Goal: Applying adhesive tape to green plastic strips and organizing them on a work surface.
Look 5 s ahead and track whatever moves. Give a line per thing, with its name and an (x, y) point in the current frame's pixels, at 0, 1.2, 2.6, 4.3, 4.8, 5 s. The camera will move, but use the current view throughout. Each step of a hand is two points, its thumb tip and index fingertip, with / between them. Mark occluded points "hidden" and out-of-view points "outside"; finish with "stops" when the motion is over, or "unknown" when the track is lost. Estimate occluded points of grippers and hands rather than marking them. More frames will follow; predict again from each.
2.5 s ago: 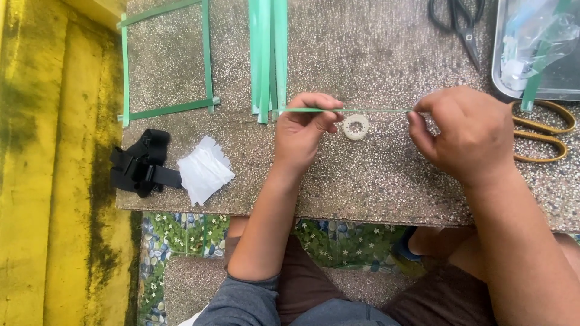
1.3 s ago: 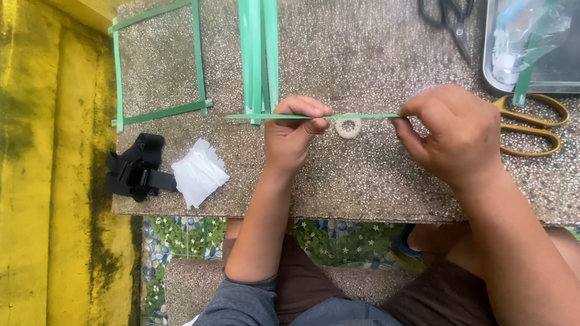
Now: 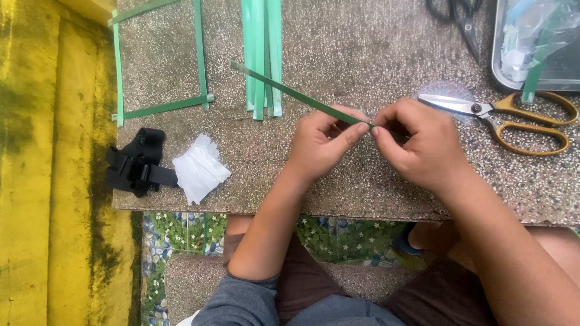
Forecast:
green plastic strip: (304, 98) (302, 86) (291, 114) hidden hidden hidden
green plastic strip: hidden hidden hidden outside (537, 32) (497, 41)
left hand: (370, 128)/(367, 119) (361, 125)/(356, 126) (348, 118)/(348, 118) (299, 80)/(305, 73) (317, 94)/(323, 87) (317, 97)/(323, 91)
right hand: (378, 128)/(377, 127) (374, 121)/(372, 127) (380, 127)/(380, 126) outside unknown

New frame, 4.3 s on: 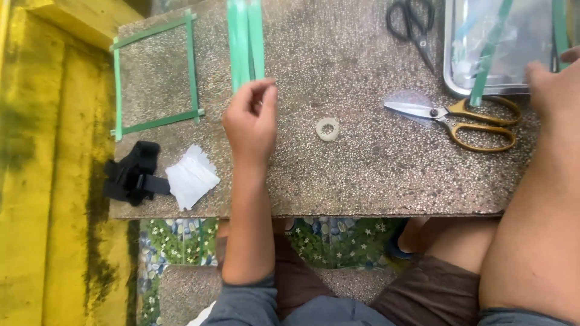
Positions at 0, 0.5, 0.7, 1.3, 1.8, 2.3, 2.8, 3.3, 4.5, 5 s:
green plastic strip: (560, 27) (479, 46) (446, 54) (341, 78) (325, 117) (315, 132) (324, 126) (324, 129) (314, 136) (315, 143)
left hand: (273, 91)/(279, 86) (290, 103)/(295, 97) (292, 106)/(296, 100) (274, 101)/(268, 74) (287, 113)/(297, 115) (288, 119)/(309, 130) (279, 114)/(304, 122) (273, 112)/(297, 121) (280, 119)/(303, 129) (294, 111)/(304, 132)

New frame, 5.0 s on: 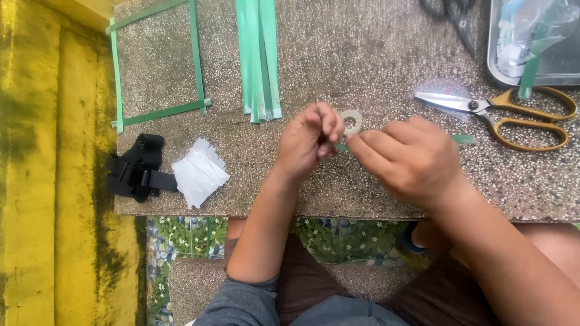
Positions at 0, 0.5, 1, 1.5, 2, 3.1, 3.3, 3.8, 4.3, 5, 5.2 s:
green plastic strip: (343, 147) (348, 141) (345, 126) (317, 120) (314, 123) (302, 106) (296, 114) (285, 95) (257, 35) hidden hidden
green plastic strip: (539, 41) (539, 41) (539, 41) (539, 41) (539, 41) (539, 41) (539, 41) (539, 41) (539, 41) (559, 24) (569, 16)
left hand: (318, 107)/(330, 132) (317, 119)/(331, 129) (317, 123)/(330, 123) (332, 128)/(340, 126) (346, 129)/(354, 130) (301, 116)/(316, 124) (278, 104)/(297, 113) (307, 105)/(311, 90) (264, 65)/(252, 67) (302, 88)/(293, 75) (306, 101)/(304, 88)
right hand: (348, 142)/(350, 139) (358, 136)/(356, 136) (375, 125)/(360, 124) (366, 122)/(365, 120) (368, 127)/(364, 128) (366, 130)/(365, 135) (362, 137)/(365, 139) (363, 134)/(368, 130) (383, 126)/(386, 117) (526, 60)/(575, 48) (547, 64)/outside

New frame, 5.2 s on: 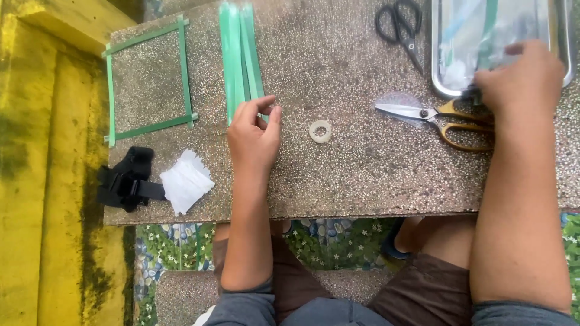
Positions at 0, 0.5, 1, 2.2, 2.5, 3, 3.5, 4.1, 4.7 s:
green plastic strip: (488, 38) (468, 40) (305, 113) (385, 147) (316, 133) (318, 132) (309, 138) (319, 130) (306, 123)
left hand: (276, 110)/(275, 99) (291, 113)/(295, 99) (248, 110)/(266, 113) (292, 120)/(301, 143) (265, 119)/(294, 124) (291, 128)/(308, 127) (291, 127)/(303, 131) (290, 130)/(304, 128) (282, 128)/(277, 127)
right hand: (478, 77)/(507, 56) (465, 62)/(464, 54) (345, 118)/(341, 116) (313, 152)/(311, 151) (331, 131)/(327, 132) (330, 129)/(326, 128) (326, 141)/(317, 140) (337, 127)/(331, 129) (334, 123)/(338, 124)

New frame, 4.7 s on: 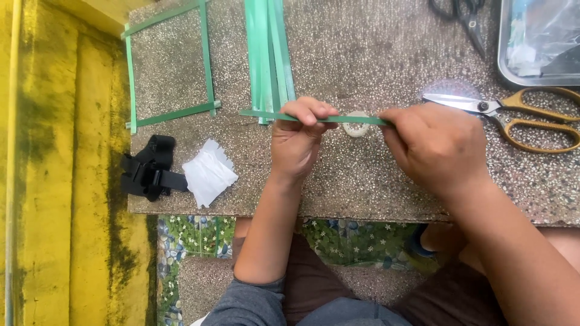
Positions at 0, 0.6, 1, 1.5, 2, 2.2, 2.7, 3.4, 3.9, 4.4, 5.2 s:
green plastic strip: (349, 120) (354, 125) (344, 122) (341, 118) (349, 123) (350, 123) (347, 131) (330, 124) (349, 136) (358, 149) (330, 132)
left hand: (319, 124)/(314, 124) (316, 122)/(309, 120) (313, 114)/(308, 110) (300, 110)/(298, 117) (314, 121)/(306, 115) (321, 123)/(316, 117) (352, 135)/(352, 131) (334, 130)/(338, 123) (332, 138)/(343, 137) (339, 146)/(338, 148) (336, 138)/(347, 127)
right hand: (379, 119)/(383, 120) (374, 128)/(373, 123) (377, 123)/(371, 124) (371, 127)/(370, 128) (381, 118)/(376, 118) (381, 118)/(375, 118) (370, 128)/(370, 134) (382, 121)/(389, 120) (377, 126)/(374, 132) (375, 128)/(368, 138) (393, 109)/(389, 117)

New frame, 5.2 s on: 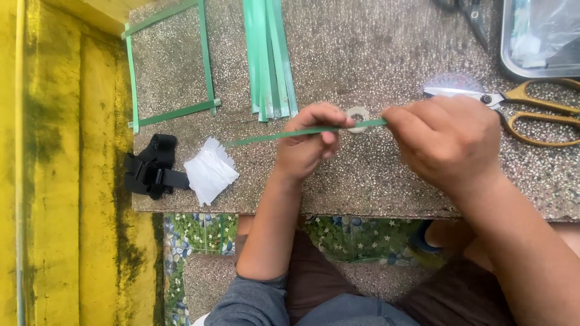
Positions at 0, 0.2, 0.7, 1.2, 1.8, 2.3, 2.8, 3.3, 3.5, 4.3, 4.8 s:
green plastic strip: (326, 129) (328, 126) (313, 119) (300, 115) (310, 118) (314, 119) (314, 116) (300, 74) (281, 70) hidden hidden
left hand: (333, 135)/(343, 123) (338, 132)/(338, 110) (318, 123)/(317, 121) (325, 117)/(327, 117) (321, 121)/(328, 122) (316, 122)/(328, 124) (308, 111)/(328, 121) (335, 107)/(338, 114) (304, 95)/(307, 92) (265, 71)/(248, 57) (264, 69)/(253, 62)
right hand: (390, 104)/(387, 113) (380, 110)/(382, 113) (389, 109)/(392, 108) (390, 119)/(388, 120) (376, 139)/(380, 133) (371, 148)/(376, 142) (358, 158)/(365, 144) (345, 164)/(354, 141) (360, 139)/(362, 126) (382, 121)/(383, 118) (387, 115)/(387, 111)

